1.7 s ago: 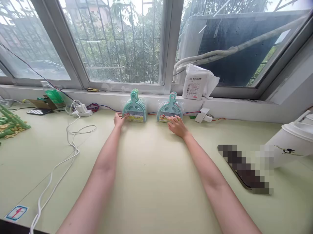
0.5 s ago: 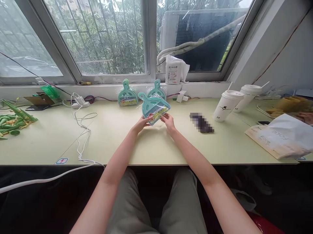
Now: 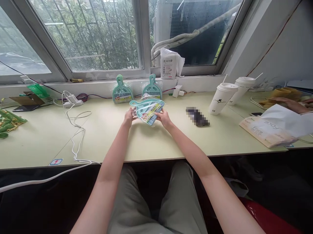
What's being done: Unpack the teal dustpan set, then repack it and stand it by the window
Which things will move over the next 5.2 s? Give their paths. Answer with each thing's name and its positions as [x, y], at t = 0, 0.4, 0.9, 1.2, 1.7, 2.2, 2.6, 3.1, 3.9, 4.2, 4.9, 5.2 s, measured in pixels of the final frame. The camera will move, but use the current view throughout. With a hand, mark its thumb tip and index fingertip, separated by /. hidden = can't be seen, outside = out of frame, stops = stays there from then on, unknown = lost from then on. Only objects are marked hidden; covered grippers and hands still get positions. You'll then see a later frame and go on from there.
teal dustpan: [147, 109] [144, 115] [154, 109] [152, 109] [143, 109] [150, 111] [146, 110] [146, 121] [162, 123] [161, 124] [162, 123] [160, 120]
small teal hand brush: [148, 110] [145, 115] [155, 109] [152, 109] [144, 110] [152, 114] [161, 116] [173, 122] [164, 123] [162, 124] [162, 123] [158, 121]
yellow printed label card: [152, 113] [150, 117] [160, 112] [157, 112] [155, 115] [170, 109] stops
clear plastic bag: [145, 109] [134, 110] [120, 117] [110, 119] stops
left hand: [133, 105]/[136, 108] [126, 102]/[124, 102] [110, 112]/[94, 110] [143, 107]/[144, 108] [133, 106]/[136, 108] [147, 108]/[147, 105] [135, 106]/[137, 106] [136, 115]/[136, 117] [148, 120]/[151, 116] [147, 120]/[151, 120] [146, 121]/[151, 122] [147, 111]/[145, 107]
right hand: [154, 113]/[156, 109] [153, 117]/[153, 111] [162, 112]/[163, 108] [160, 112]/[161, 108] [157, 115]/[158, 115] [154, 109]/[154, 107] [163, 103]/[160, 108] [168, 117]/[170, 116] [157, 119]/[157, 119] [155, 119]/[156, 120] [155, 120]/[156, 120] [155, 114]/[156, 114]

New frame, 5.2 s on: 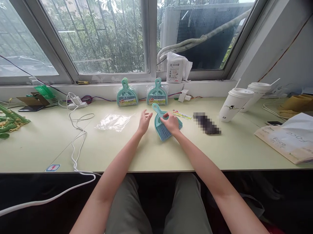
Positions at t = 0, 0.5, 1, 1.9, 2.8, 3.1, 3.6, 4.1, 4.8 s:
teal dustpan: [166, 125] [146, 112] [144, 113] [156, 113] [161, 113] [159, 118] [159, 122] [160, 124] [157, 114]
small teal hand brush: [164, 125] [146, 112] [145, 113] [156, 113] [161, 114] [160, 118] [160, 122] [160, 124] [158, 115]
yellow printed label card: [182, 115] [175, 117] [165, 124] [162, 120] [167, 118] [166, 121] [166, 126] [167, 126] [162, 120]
clear plastic bag: [113, 122] [113, 122] [113, 122] [113, 122] [140, 115] [143, 120] [143, 116] [139, 115] [143, 103]
left hand: [153, 115]/[151, 111] [141, 113]/[138, 110] [140, 114]/[137, 112] [154, 119]/[149, 111] [139, 123]/[144, 125] [146, 124]/[145, 119] [137, 120]/[138, 118] [132, 121]/[135, 121] [143, 111]/[138, 107]
right hand: [161, 118]/[162, 118] [174, 118]/[173, 119] [167, 121]/[164, 119] unknown

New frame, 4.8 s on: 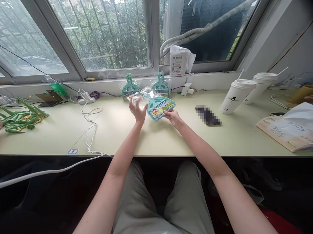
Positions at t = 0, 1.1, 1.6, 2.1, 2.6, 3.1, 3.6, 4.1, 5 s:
teal dustpan: [159, 107] [160, 100] [163, 95] [163, 93] stops
small teal hand brush: [160, 107] [161, 101] [163, 96] stops
yellow printed label card: [162, 109] [164, 104] [167, 101] [166, 101] [167, 102] stops
clear plastic bag: [146, 96] [156, 98] [161, 96] [162, 94] [162, 94] [162, 95] stops
left hand: [146, 104]/[142, 100] [159, 110]/[160, 105] [161, 107]/[163, 102] [163, 112]/[163, 103] [160, 109]/[162, 103] stops
right hand: [163, 112]/[164, 109] [165, 105]/[170, 103] [167, 103]/[171, 101] [166, 104]/[171, 99] [167, 105]/[169, 100] [168, 102]/[170, 100] [172, 99]/[172, 101] [169, 100]/[170, 99] [168, 105]/[170, 100]

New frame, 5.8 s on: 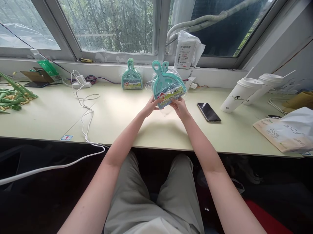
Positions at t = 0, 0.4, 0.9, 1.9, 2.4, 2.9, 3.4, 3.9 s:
teal dustpan: [168, 86] [168, 87] [165, 91] [162, 96] [169, 93] [166, 93] [159, 83] [160, 81]
small teal hand brush: [168, 88] [168, 88] [165, 92] [162, 97] [168, 94] [166, 94] [159, 84] [160, 81]
yellow printed label card: [171, 96] [171, 96] [166, 98] [164, 104] [167, 100] [165, 101] [159, 92] [159, 87]
clear plastic bag: [168, 88] [168, 89] [165, 92] [162, 97] [168, 94] [166, 94] [159, 84] [160, 81]
left hand: [163, 99]/[162, 92] [163, 100]/[162, 93] [159, 99]/[157, 93] [156, 103]/[156, 96] [162, 107]/[153, 87] [154, 101]/[153, 102] [148, 93]/[149, 93] unknown
right hand: [170, 97]/[172, 94] [169, 98]/[172, 95] [171, 97]/[170, 99] [171, 100]/[174, 99] [174, 101]/[179, 100] [174, 101]/[176, 100] [170, 93]/[169, 91] [169, 88]/[171, 79]

